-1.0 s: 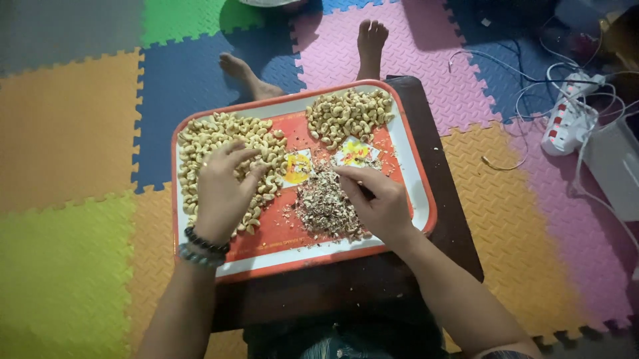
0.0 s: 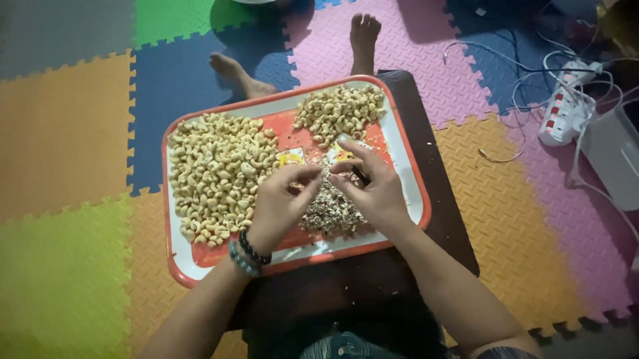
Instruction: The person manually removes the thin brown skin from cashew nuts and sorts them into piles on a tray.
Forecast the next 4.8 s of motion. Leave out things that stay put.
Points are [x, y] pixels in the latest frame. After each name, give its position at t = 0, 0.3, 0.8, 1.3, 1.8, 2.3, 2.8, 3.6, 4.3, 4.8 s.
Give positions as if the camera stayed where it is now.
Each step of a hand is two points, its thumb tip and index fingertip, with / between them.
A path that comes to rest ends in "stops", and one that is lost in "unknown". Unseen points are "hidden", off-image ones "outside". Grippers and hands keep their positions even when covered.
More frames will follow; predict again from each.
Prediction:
cashew nut: [324, 173] [317, 191] [316, 200] [305, 187] [306, 192] [309, 194] [306, 190] [308, 192] [311, 196] [310, 189]
small dark-handled knife: [358, 176] [345, 188] [346, 192] [341, 198] [339, 202] hidden hidden hidden hidden hidden
left hand: [320, 180]/[319, 169] [316, 200]/[317, 191] [319, 209]/[318, 201] [308, 197]/[305, 190] [307, 197]/[305, 190] [306, 201]/[305, 195] [298, 200]/[302, 198] [305, 199]/[304, 193] [304, 200]/[306, 196] [306, 196]/[308, 189]
right hand: [331, 182]/[339, 142] [317, 200]/[317, 166] [320, 204]/[317, 179] [320, 194]/[307, 179] [316, 198]/[307, 190] [320, 201]/[312, 195] [319, 202]/[311, 197] [319, 200]/[313, 193] [325, 200]/[319, 194] [322, 203]/[313, 193]

